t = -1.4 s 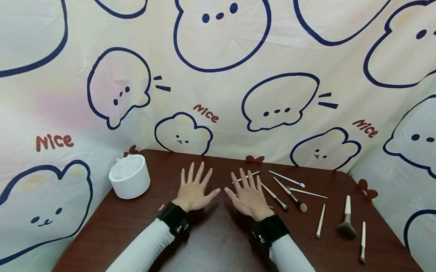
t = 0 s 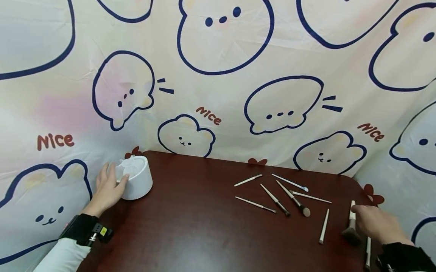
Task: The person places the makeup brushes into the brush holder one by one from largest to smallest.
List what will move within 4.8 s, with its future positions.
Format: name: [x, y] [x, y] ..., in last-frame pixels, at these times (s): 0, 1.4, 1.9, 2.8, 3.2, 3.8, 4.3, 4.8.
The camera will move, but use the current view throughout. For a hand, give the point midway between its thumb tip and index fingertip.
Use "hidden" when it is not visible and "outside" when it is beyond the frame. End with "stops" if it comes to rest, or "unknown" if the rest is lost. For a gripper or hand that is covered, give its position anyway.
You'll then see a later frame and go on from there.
white round brush holder: [135, 178] [163, 179] [184, 185] [209, 201] stops
large fluffy powder brush: hidden [335, 198] [319, 176] [260, 149] [223, 152] [215, 165] [212, 162] [208, 162]
left hand: [128, 168] [157, 169] [179, 173] [208, 184] [209, 183] [209, 180] stops

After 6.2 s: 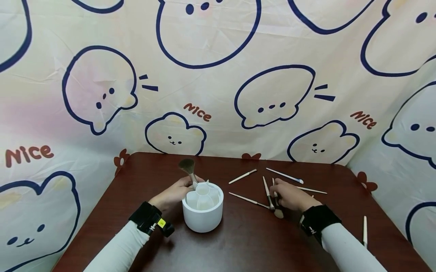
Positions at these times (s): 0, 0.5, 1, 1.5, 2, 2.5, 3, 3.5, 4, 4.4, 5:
round brush with black ferrule: [276, 199] [271, 203] [264, 179] [242, 157] [214, 164] [211, 173] [215, 177] [202, 175] stops
medium dark-tipped makeup brush: [268, 194] [268, 194] [268, 194] [268, 194] [268, 194] [268, 194] [268, 194] [268, 194] [267, 197] [267, 205] [254, 168]
left hand: [208, 186] [204, 184] [202, 187] [206, 189] [204, 187] [204, 185] [206, 187] [202, 190] [204, 193] [203, 193] [206, 191]
right hand: [283, 199] [280, 199] [273, 178] [245, 158] [224, 164] [220, 177] [223, 181] [252, 177] [276, 197] [280, 202] [258, 174]

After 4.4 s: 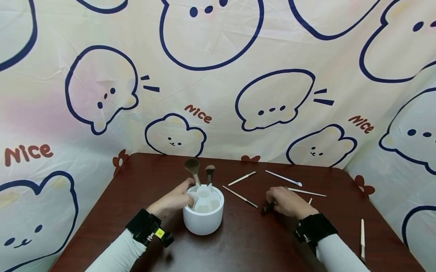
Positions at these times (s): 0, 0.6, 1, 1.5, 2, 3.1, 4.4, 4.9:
medium dark-tipped makeup brush: [268, 206] [258, 169] [233, 168] [217, 176] [212, 178] [223, 188] stops
flat cream-handled makeup brush: [362, 241] [362, 241] [362, 241] [362, 241] [362, 241] hidden [334, 236] [288, 189]
right hand: [279, 204] [259, 176] [239, 167] [224, 176] [217, 182] [310, 187] [347, 239] [293, 190]

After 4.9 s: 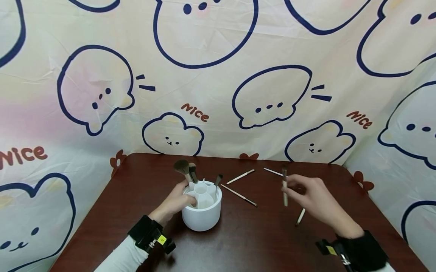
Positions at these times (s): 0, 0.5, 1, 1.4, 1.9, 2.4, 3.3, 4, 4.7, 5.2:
flat cream-handled makeup brush: [285, 187] [231, 166] [215, 176] [215, 178] [208, 173] stops
slim angled makeup brush: [299, 189] [299, 189] [299, 189] [299, 189] [299, 189] [299, 189] [295, 187] [294, 186] [294, 180] [292, 165]
right hand: [290, 188] [242, 165] [226, 177] [223, 184] [231, 183] [288, 175] [304, 189] [303, 187] [304, 183] [295, 169]

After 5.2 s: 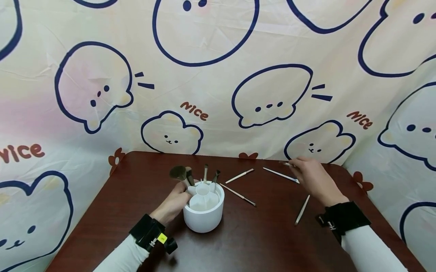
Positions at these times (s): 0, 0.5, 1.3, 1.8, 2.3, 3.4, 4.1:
slim angled makeup brush: [292, 165] [248, 162] [219, 179] [220, 180] [213, 179] stops
small cream-handled makeup brush: [302, 210] [302, 210] [302, 210] [302, 210] [302, 210] [298, 211] [255, 173]
right hand: [295, 169] [257, 161] [227, 184] [231, 182] [286, 182] [308, 210] [263, 176]

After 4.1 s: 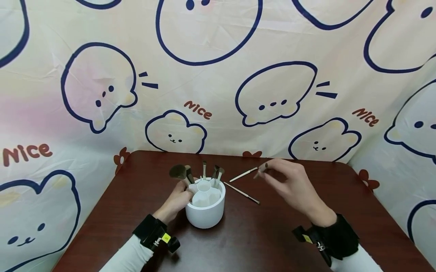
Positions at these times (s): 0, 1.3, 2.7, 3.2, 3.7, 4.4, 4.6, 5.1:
small cream-handled makeup brush: [260, 172] [221, 183] stops
thin cream-handled detail brush: [243, 175] [243, 175] [258, 182] [272, 189] [260, 175] [226, 184] [224, 187] [223, 186]
right hand: [267, 175] [229, 186] [260, 179] [279, 188] [265, 169] [233, 184] [231, 188] [241, 183]

